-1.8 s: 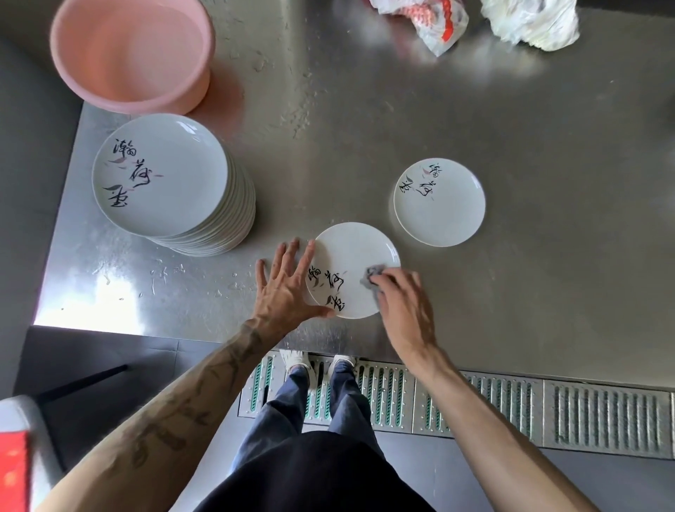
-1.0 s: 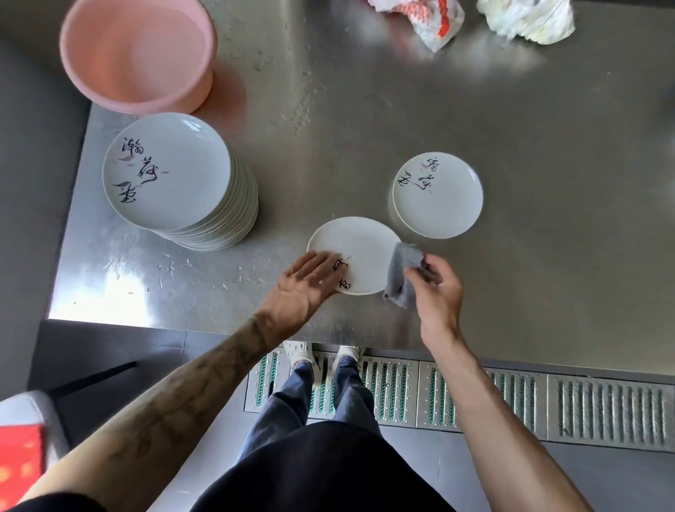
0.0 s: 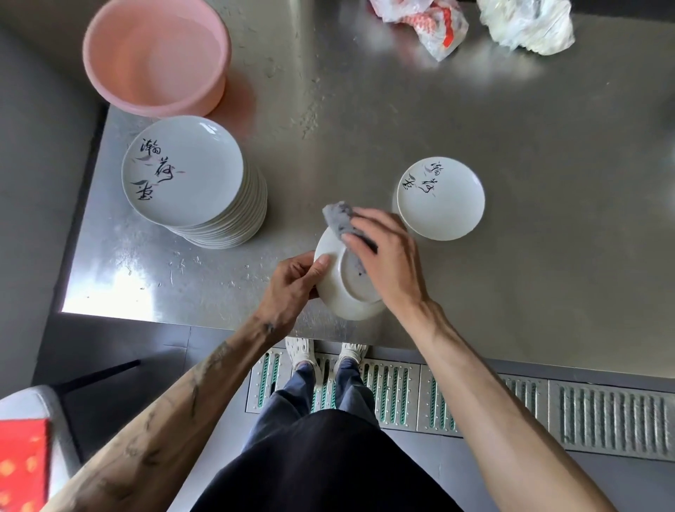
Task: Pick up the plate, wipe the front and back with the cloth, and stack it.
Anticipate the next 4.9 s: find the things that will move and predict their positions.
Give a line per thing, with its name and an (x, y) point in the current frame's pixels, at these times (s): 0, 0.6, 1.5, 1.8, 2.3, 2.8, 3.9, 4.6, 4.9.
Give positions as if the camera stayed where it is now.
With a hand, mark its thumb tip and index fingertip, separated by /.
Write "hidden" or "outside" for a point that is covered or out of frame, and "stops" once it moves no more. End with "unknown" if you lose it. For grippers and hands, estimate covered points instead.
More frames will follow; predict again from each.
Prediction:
gray cloth: (344, 223) (397, 224) (343, 229) (343, 235) (334, 243) (392, 227) (323, 256) (392, 241) (352, 196)
white plate with calligraphy: (359, 268) (354, 257) (356, 251) (352, 252) (353, 249) (356, 257) (347, 231) (340, 237) (350, 252)
left hand: (328, 258)/(342, 266) (313, 253)/(331, 262) (315, 253)/(333, 260) (312, 252)/(330, 261) (313, 250)/(333, 260) (314, 256)/(332, 265) (304, 243)/(327, 245) (293, 243)/(316, 244) (312, 251)/(327, 264)
right hand: (349, 233)/(351, 217) (398, 231)/(400, 222) (357, 244)/(356, 228) (360, 251)/(359, 234) (351, 258)/(348, 241) (396, 232)/(398, 219) (335, 274)/(334, 256) (394, 252)/(394, 234) (371, 215)/(359, 195)

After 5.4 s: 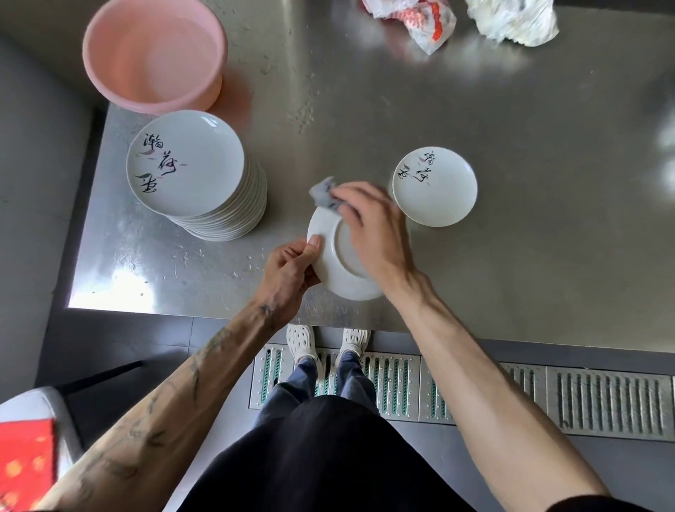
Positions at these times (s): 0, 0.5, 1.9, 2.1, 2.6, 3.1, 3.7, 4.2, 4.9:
gray cloth: (326, 194) (380, 214) (465, 216) (483, 206) (484, 201) (484, 195) (315, 169) (253, 158) (332, 175)
white plate with calligraphy: (353, 248) (354, 243) (409, 202) (430, 191) (435, 187) stops
white plate with calligraphy: (186, 164) (186, 164) (186, 164) (186, 164) (186, 164) (186, 164) (186, 164) (188, 165) (262, 170)
left hand: (321, 240)/(337, 252) (318, 239)/(334, 250) (387, 247)/(347, 185) (409, 229)/(379, 172) (412, 223)/(388, 172) (416, 217)/(394, 167) (217, 176)/(213, 162) (143, 192)/(137, 183) (206, 191)/(200, 160)
right hand: (350, 210)/(336, 193) (388, 230)/(386, 211) (451, 222)/(467, 211) (470, 215)/(484, 202) (473, 211)/(486, 193) (484, 201)/(482, 191) (312, 171)/(310, 155) (253, 167)/(255, 164) (330, 181)/(333, 178)

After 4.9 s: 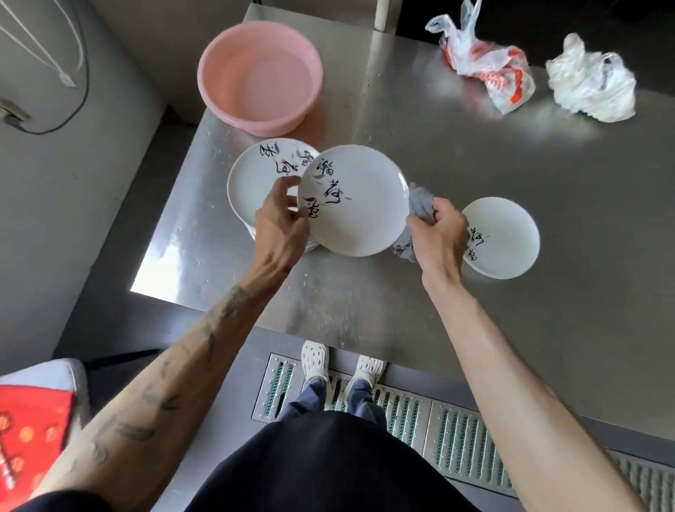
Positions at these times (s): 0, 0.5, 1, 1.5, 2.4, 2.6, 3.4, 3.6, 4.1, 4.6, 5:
gray cloth: (417, 216) (439, 282) (404, 252) (373, 249) (369, 268) (358, 278) (374, 276) (373, 278) (362, 282) (381, 299) (399, 297)
white plate with calligraphy: (353, 201) (392, 267) (392, 267) (392, 270) (393, 273) (392, 273) (395, 273) (396, 274) stops
left hand: (300, 211)/(300, 183) (348, 274)/(355, 247) (382, 302)/(351, 243) (383, 304)/(351, 247) (380, 307)/(351, 249) (377, 307)/(351, 248) (381, 308)/(352, 248) (381, 310)/(354, 248) stops
right hand: (414, 222)/(417, 220) (439, 289)/(436, 276) (406, 269)/(408, 252) (375, 259)/(376, 247) (375, 280)/(372, 269) (365, 288)/(361, 276) (379, 291)/(377, 278) (381, 291)/(376, 280) (372, 291)/(366, 280) (390, 307)/(383, 295) (409, 306)/(403, 294)

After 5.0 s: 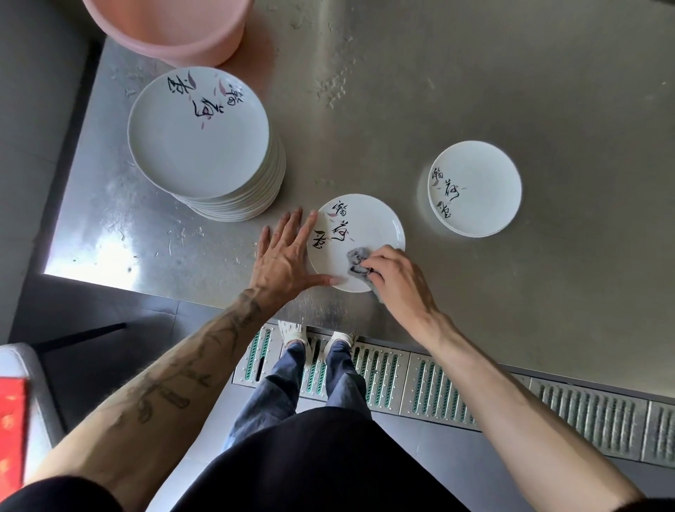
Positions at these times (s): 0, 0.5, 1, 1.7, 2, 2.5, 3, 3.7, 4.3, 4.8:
gray cloth: (360, 264) (366, 218) (361, 211) (389, 229) (374, 279) (395, 260) (420, 239) (401, 191) (433, 211) (379, 204)
white plate with calligraphy: (356, 243) (356, 246) (357, 245) (356, 245) (356, 246) (361, 242) (368, 225) (380, 247) (380, 238) (381, 234)
left hand: (341, 281)/(310, 209) (338, 284)/(314, 209) (338, 282)/(314, 208) (337, 281)/(314, 208) (338, 284)/(311, 211) (339, 284)/(344, 242) (361, 256)/(364, 239) (350, 239)/(360, 244) (339, 232)/(358, 236) (341, 225)/(364, 229)
right hand: (371, 274)/(364, 261) (385, 229)/(374, 220) (381, 216)/(369, 214) (401, 243)/(396, 231) (367, 294)/(374, 279) (392, 275)/(396, 260) (414, 251)/(427, 238) (415, 222)/(414, 189) (432, 230)/(433, 212) (392, 237)/(389, 207)

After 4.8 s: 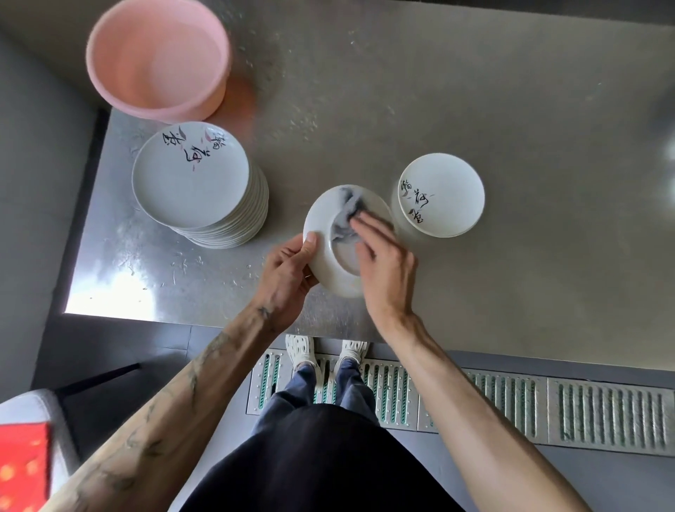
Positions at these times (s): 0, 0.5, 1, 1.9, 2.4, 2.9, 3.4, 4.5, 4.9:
gray cloth: (347, 215) (358, 219) (312, 219) (330, 248) (337, 246) (347, 247) (377, 218) (305, 207) (393, 240)
white plate with calligraphy: (351, 241) (346, 241) (345, 244) (334, 232) (338, 229) (335, 226) (337, 217) (347, 243) (349, 236)
left hand: (316, 237)/(337, 238) (310, 237)/(331, 239) (310, 244)/(328, 240) (299, 236)/(318, 234) (299, 236)/(320, 234) (293, 236)/(313, 229) (294, 227)/(312, 216) (315, 242)/(330, 242) (325, 238)/(338, 244)
right hand: (363, 243)/(356, 217) (374, 247)/(368, 221) (346, 237)/(325, 212) (349, 272)/(337, 251) (342, 270)/(331, 253) (367, 269)/(360, 252) (391, 252)/(386, 225) (341, 222)/(317, 201) (396, 215)/(397, 227)

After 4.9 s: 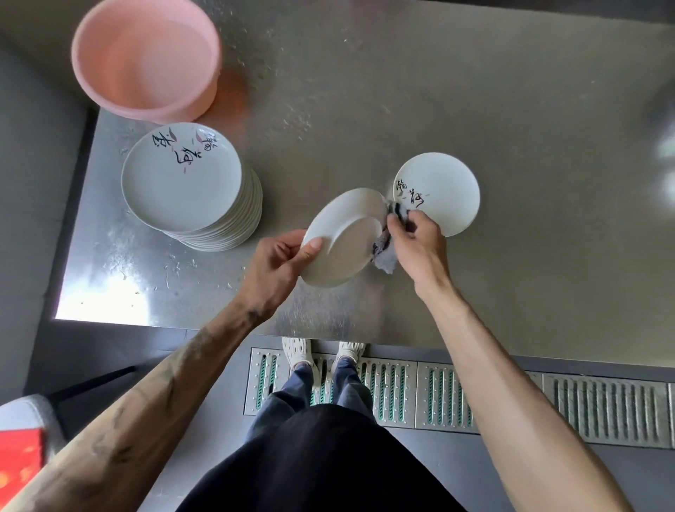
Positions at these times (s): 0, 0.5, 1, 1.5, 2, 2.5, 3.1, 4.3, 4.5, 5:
gray cloth: (388, 241) (434, 240) (474, 240) (479, 228) (467, 214) (282, 173) (246, 166) (378, 237) (367, 235) (331, 221)
white plate with calligraphy: (344, 238) (378, 222) (438, 197) stops
white plate with calligraphy: (181, 176) (181, 176) (181, 176) (181, 176) (181, 176) (181, 176) (186, 180) (336, 250) stops
left hand: (319, 240)/(333, 246) (356, 254)/(372, 232) (418, 232)/(393, 182) (417, 224)/(396, 178) (405, 221)/(384, 189) (172, 190)/(163, 176) (146, 211)/(129, 193) (311, 270)/(293, 235) (333, 283)/(293, 234) (336, 289)/(293, 233)
right hand: (390, 216)/(392, 228) (426, 235)/(431, 228) (467, 237)/(481, 233) (475, 220)/(479, 216) (472, 217)/(478, 209) (288, 169)/(289, 169) (250, 179)/(247, 171) (382, 243)/(381, 234) (368, 241)/(368, 237) (334, 235)/(331, 220)

